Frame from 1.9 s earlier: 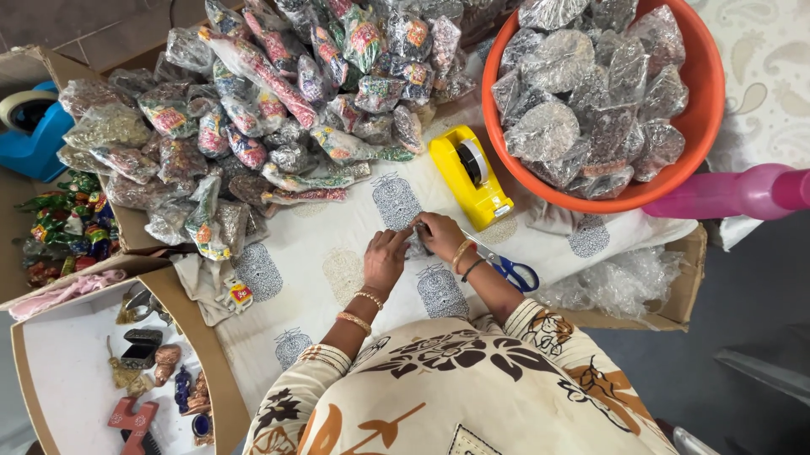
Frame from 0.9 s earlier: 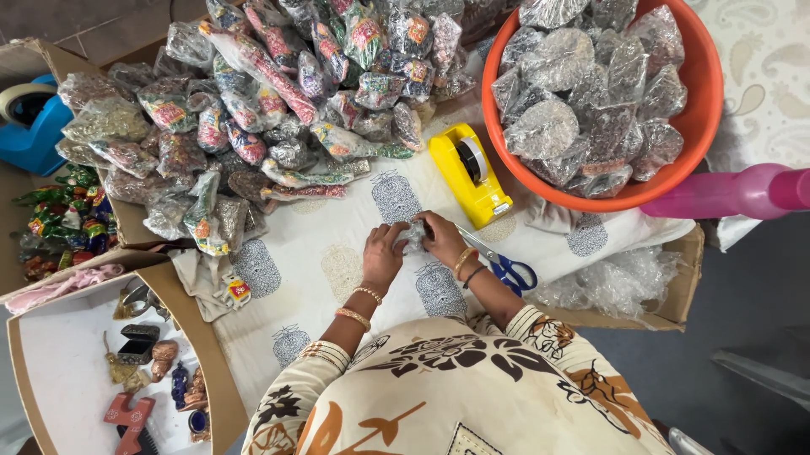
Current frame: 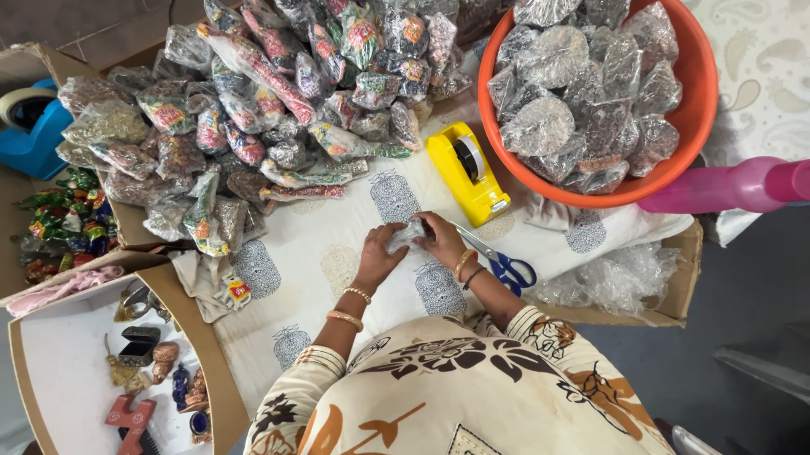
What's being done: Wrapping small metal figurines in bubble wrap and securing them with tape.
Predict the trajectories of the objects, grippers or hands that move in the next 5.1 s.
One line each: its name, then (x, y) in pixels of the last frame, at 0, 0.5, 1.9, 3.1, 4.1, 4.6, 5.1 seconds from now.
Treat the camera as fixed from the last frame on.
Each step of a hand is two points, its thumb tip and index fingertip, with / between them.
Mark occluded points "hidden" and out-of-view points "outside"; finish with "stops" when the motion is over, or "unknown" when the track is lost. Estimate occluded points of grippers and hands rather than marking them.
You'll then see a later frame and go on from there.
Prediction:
bubble-wrapped copper figurine: (409, 234) (410, 234) (423, 213) (375, 101) (344, 32) (331, 31) (341, 34)
left hand: (405, 246)/(402, 227) (404, 242)/(403, 229) (372, 229)/(370, 227) (340, 266)/(325, 246) stops
right hand: (411, 241)/(415, 214) (413, 240)/(414, 220) (424, 224)/(418, 216) (375, 119)/(373, 105) (349, 41)/(354, 30) (335, 40)/(340, 24) (346, 44)/(348, 17)

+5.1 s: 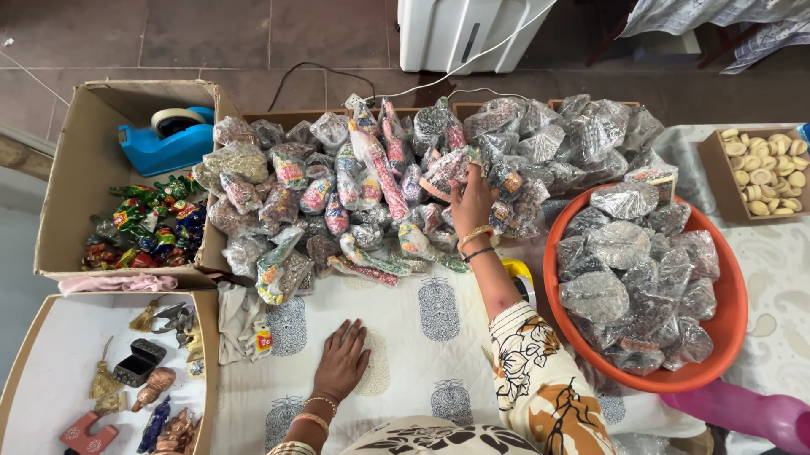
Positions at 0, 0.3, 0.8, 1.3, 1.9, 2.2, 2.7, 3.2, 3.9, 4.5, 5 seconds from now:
left hand: (368, 351)/(362, 327) (368, 351)/(362, 326) (367, 351)/(361, 327) (365, 352)/(359, 328) (360, 356)/(354, 333) (364, 357)/(359, 335) (334, 445)/(334, 419) (230, 398)/(231, 394) (288, 366)/(282, 342) (309, 349)/(306, 336) (339, 367)/(340, 354)
right hand: (455, 184)/(465, 169) (454, 185)/(467, 173) (449, 188)/(470, 172) (438, 266)/(447, 255) (427, 389)/(433, 356) (433, 387)/(440, 356) (437, 386)/(439, 360) (443, 384)/(446, 359) (482, 443)/(489, 420) outside (493, 440)/(516, 428)

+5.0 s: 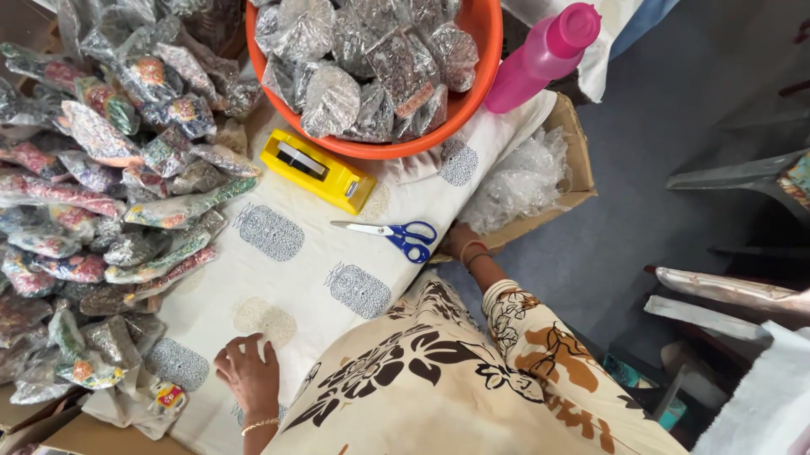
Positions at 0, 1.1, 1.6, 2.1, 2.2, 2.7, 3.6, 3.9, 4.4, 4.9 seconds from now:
clear bubble wrap sheet: hidden hidden hidden hidden hidden hidden hidden (483, 249) (484, 248) (466, 251)
left hand: (269, 347)/(260, 339) (270, 344)/(264, 335) (276, 350)/(271, 342) (279, 347)/(275, 339) (281, 345)/(276, 339) (280, 351)/(277, 344) (318, 339)/(320, 332) (334, 335)/(336, 326) (470, 288)/(484, 268) (458, 267)/(455, 254)
right hand: (438, 248)/(446, 221) (481, 241)/(480, 239) (485, 240)/(479, 224) (448, 227)/(446, 214) (442, 231)/(440, 213) (477, 223)/(480, 232) (459, 242)/(472, 226) (489, 248)/(494, 242) (464, 269)/(466, 262) (461, 268)/(460, 251)

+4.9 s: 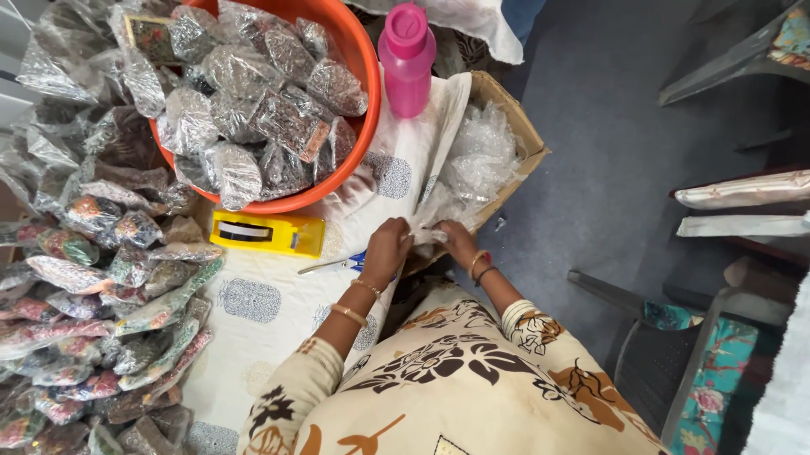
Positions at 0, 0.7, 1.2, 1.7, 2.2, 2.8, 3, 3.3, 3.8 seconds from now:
clear bubble wrap sheet: (430, 225) (390, 243) (391, 261) (389, 280) (387, 267) (339, 292) (322, 292) (302, 305) (311, 308)
left hand: (416, 243)/(408, 233) (351, 266)/(345, 265) (367, 276)/(358, 276) (364, 299)/(356, 297) (364, 297)/(361, 276) (309, 321)/(302, 304) (302, 332)/(289, 310) (291, 345)/(273, 325) (294, 340)/(282, 327)
right hand: (441, 242)/(433, 226) (463, 219)/(457, 212) (422, 228)/(418, 213) (427, 240)/(417, 225) (435, 237)/(424, 222) (449, 230)/(448, 224) (424, 247)/(422, 233) (434, 235)/(427, 230) (457, 228)/(453, 224)

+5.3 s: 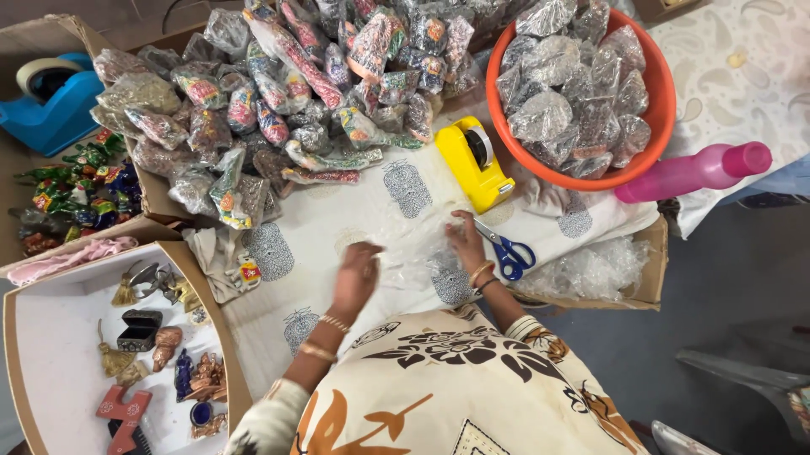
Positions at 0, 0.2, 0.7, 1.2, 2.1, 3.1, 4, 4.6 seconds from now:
clear bubble wrap sheet: (413, 250) (410, 247) (415, 248) (401, 256) (396, 230) (392, 245) (389, 244) (386, 239)
left hand: (374, 263)/(383, 250) (412, 259)/(415, 227) (391, 263)/(381, 216) (391, 270)/(394, 248) (410, 289)/(415, 254) (358, 239)/(349, 241) (349, 239)/(347, 240) (397, 274)/(396, 233)
right hand: (445, 228)/(452, 213) (439, 236)/(449, 212) (471, 240)/(473, 223) (436, 249)/(441, 235) (459, 159)/(457, 167) (422, 242)/(415, 213) (437, 254)/(436, 228) (429, 247)/(440, 244)

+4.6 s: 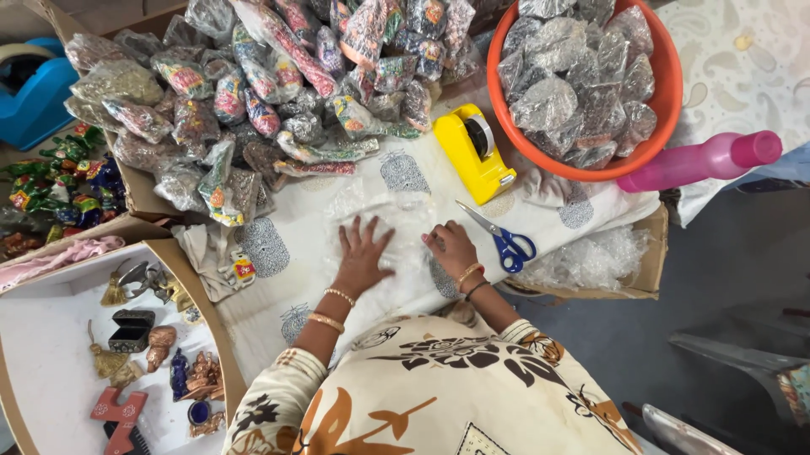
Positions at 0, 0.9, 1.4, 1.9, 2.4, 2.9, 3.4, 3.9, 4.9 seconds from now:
clear bubble wrap sheet: (380, 234) (385, 253) (388, 223) (384, 209) (383, 208) (382, 212) stops
blue-handled scissors: (500, 236) (500, 236) (500, 236) (500, 236) (498, 235) (476, 275) (441, 293) stops
left hand: (392, 269)/(389, 228) (387, 205)/(380, 192) (334, 188)/(333, 182) (413, 249)/(408, 206) (411, 249)/(423, 223) (416, 261)/(416, 217) stops
right hand: (424, 241)/(435, 237) (405, 199)/(406, 195) (435, 183)/(431, 178) (476, 208)/(475, 200) (508, 263)/(512, 235) (475, 300)/(481, 279) (453, 319)/(454, 305) (441, 313)/(443, 303) (448, 307)/(440, 305)

